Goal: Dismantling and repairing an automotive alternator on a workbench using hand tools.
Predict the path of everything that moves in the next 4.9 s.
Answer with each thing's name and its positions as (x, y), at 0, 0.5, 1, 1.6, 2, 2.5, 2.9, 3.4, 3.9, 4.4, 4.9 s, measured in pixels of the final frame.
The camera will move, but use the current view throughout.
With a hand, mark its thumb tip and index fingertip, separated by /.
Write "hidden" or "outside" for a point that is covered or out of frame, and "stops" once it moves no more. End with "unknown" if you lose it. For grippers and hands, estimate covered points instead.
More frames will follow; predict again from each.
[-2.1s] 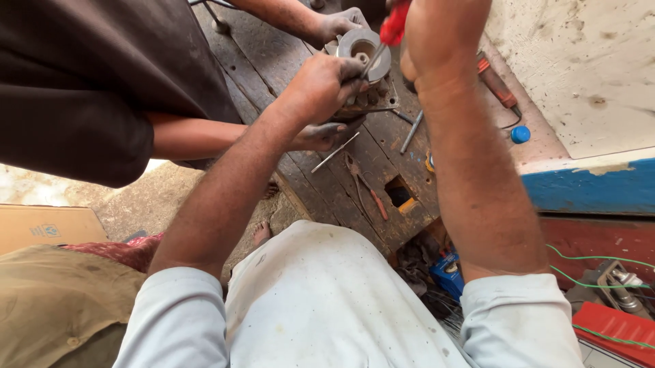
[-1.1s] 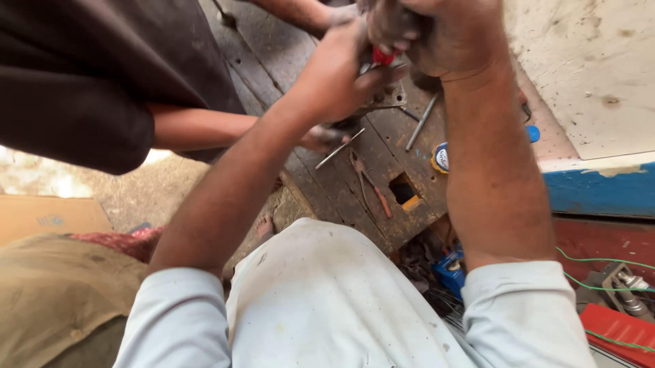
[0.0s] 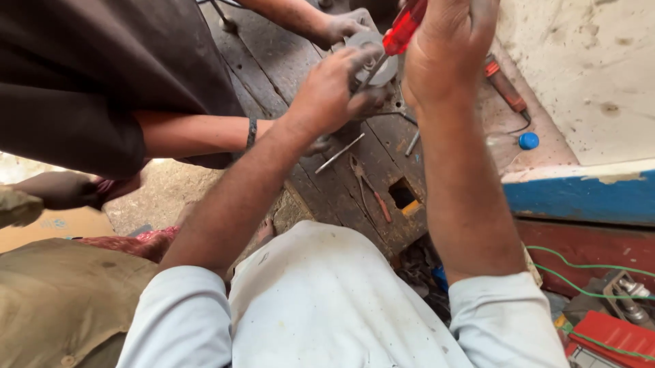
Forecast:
red-handled screwdriver: (397, 37) (403, 62) (407, 70) (387, 30) (369, 30) (415, 48) (414, 31) (400, 38) (392, 28) (383, 39) (408, 21)
left hand: (374, 96)/(371, 49) (356, 117)/(318, 58) (353, 122)/(315, 65) (350, 125)/(319, 64) (351, 123)/(320, 59) (377, 104)/(393, 54) (412, 79)/(418, 34) (401, 76)/(394, 52) (381, 81)/(387, 60) (383, 85)/(392, 68) (351, 111)/(348, 94)
right hand: outside outside/(433, 3) outside/(441, 24) outside/(443, 7) outside/(416, 1) outside/(437, 15) outside outside/(406, 10) outside outside outside

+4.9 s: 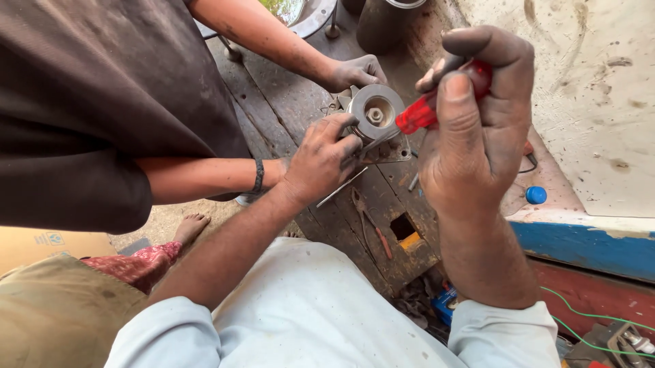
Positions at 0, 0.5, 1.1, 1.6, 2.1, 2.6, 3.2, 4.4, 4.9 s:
red-handled screwdriver: (416, 117) (409, 143) (408, 124) (422, 118) (429, 117) (432, 119) (411, 121) (421, 117) (400, 134)
left hand: (357, 160)/(354, 145) (373, 161)/(368, 136) (413, 140)/(403, 94) (381, 149)/(382, 134) (381, 150)/(383, 134) (384, 150)/(381, 136) (395, 145)/(406, 119) (362, 161)/(342, 105) (362, 162)/(343, 106)
right hand: (454, 78)/(458, 53) (491, 100)/(442, 113) (451, 65)/(437, 48) (486, 73)/(466, 73) (508, 61)/(481, 74) (522, 58)/(486, 73) (493, 75)/(455, 89) (486, 65)/(468, 63) (491, 87)/(459, 81)

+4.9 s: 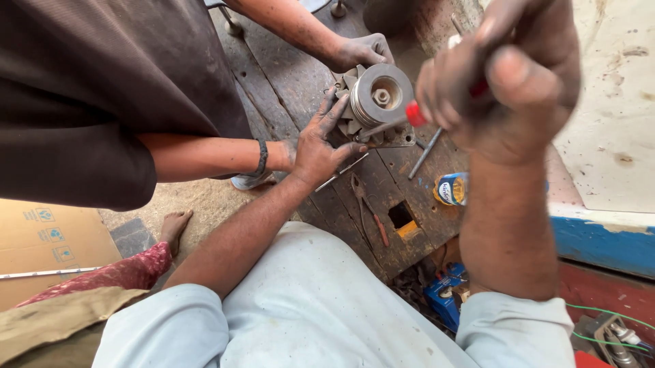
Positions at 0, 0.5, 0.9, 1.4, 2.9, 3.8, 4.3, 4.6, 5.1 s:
red-handled screwdriver: (418, 112) (426, 97) (434, 105) (439, 109) (457, 99) (467, 96) (458, 116) (453, 122) (454, 110)
right hand: (516, 62)/(481, 57) (517, 47)/(481, 54) (531, 56)/(465, 67) (559, 57)/(465, 83) (589, 64)/(480, 72) (602, 36)/(503, 56) (598, 56)/(493, 89) (532, 86)/(474, 87) (518, 79)/(473, 87)

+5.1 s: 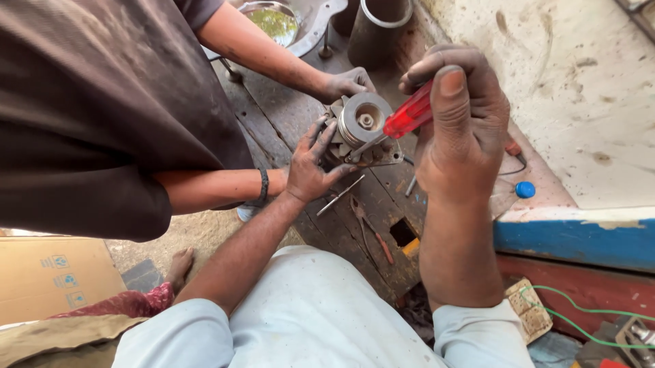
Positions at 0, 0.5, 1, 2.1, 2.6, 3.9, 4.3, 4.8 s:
red-handled screwdriver: (402, 122) (402, 121) (404, 133) (380, 124) (401, 106) (398, 75) (393, 75) (401, 71)
left hand: (350, 169)/(332, 123) (349, 170)/(333, 124) (348, 166)/(331, 123) (355, 153)/(352, 105) (407, 133)/(409, 106) (399, 95)/(399, 66) (402, 103)/(398, 69) (394, 101)/(406, 55)
right hand: (446, 90)/(418, 101) (439, 95)/(414, 104) (463, 80)/(429, 85) (431, 77)/(386, 109) (408, 75)/(413, 23) (343, 93)/(358, 4) (340, 90)/(357, 8) (355, 93)/(366, 11)

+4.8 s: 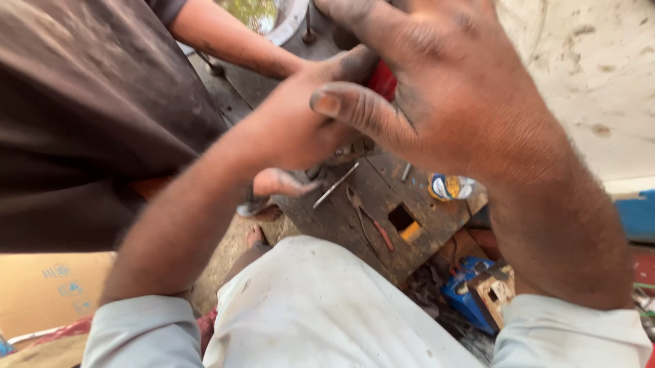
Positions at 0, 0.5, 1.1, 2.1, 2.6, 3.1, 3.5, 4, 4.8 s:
red-handled screwdriver: (383, 82) (376, 82) (381, 108) (381, 107) (380, 106) (394, 119) (384, 127) (402, 117) (411, 126)
left hand: (379, 110)/(388, 58) (390, 99)/(385, 70) (363, 144)/(364, 129) (358, 143)/(376, 123) (367, 147)/(374, 131) (374, 150)/(367, 137) (383, 154)/(395, 120) (380, 162)/(387, 106) (358, 157)/(362, 142)
right hand: (332, 118)/(338, 21) (327, 113)/(330, 13) (370, 70)/(361, 51) (378, 71)/(394, 47) (426, 69)/(386, 78) (424, 65)/(400, 73) (436, 93)/(397, 86) (440, 58)/(424, 54) (460, 100)/(452, 83)

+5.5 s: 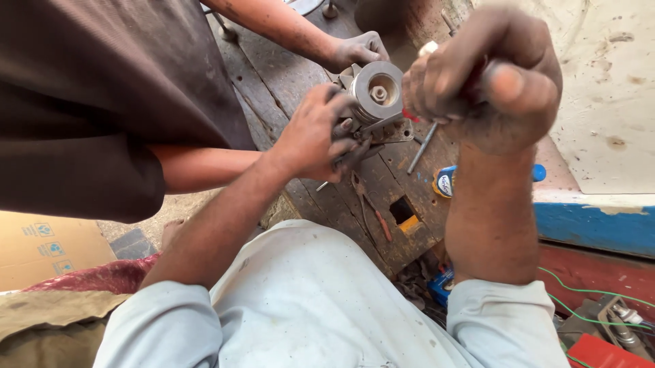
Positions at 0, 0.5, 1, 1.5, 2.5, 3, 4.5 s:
red-handled screwdriver: (411, 113) (422, 99) (426, 87) (437, 90) (445, 93) (448, 90) (415, 62)
left hand: (350, 143)/(356, 102) (349, 145)/(342, 95) (350, 140)/(344, 90) (350, 143)/(343, 92) (345, 151)/(345, 97) (342, 148)/(342, 96) (402, 99)/(398, 84)
right hand: (512, 63)/(463, 81) (527, 33)/(474, 49) (536, 43)/(478, 56) (517, 55)/(449, 60) (491, 45)/(440, 49) (504, 33)/(436, 27) outside/(403, 27)

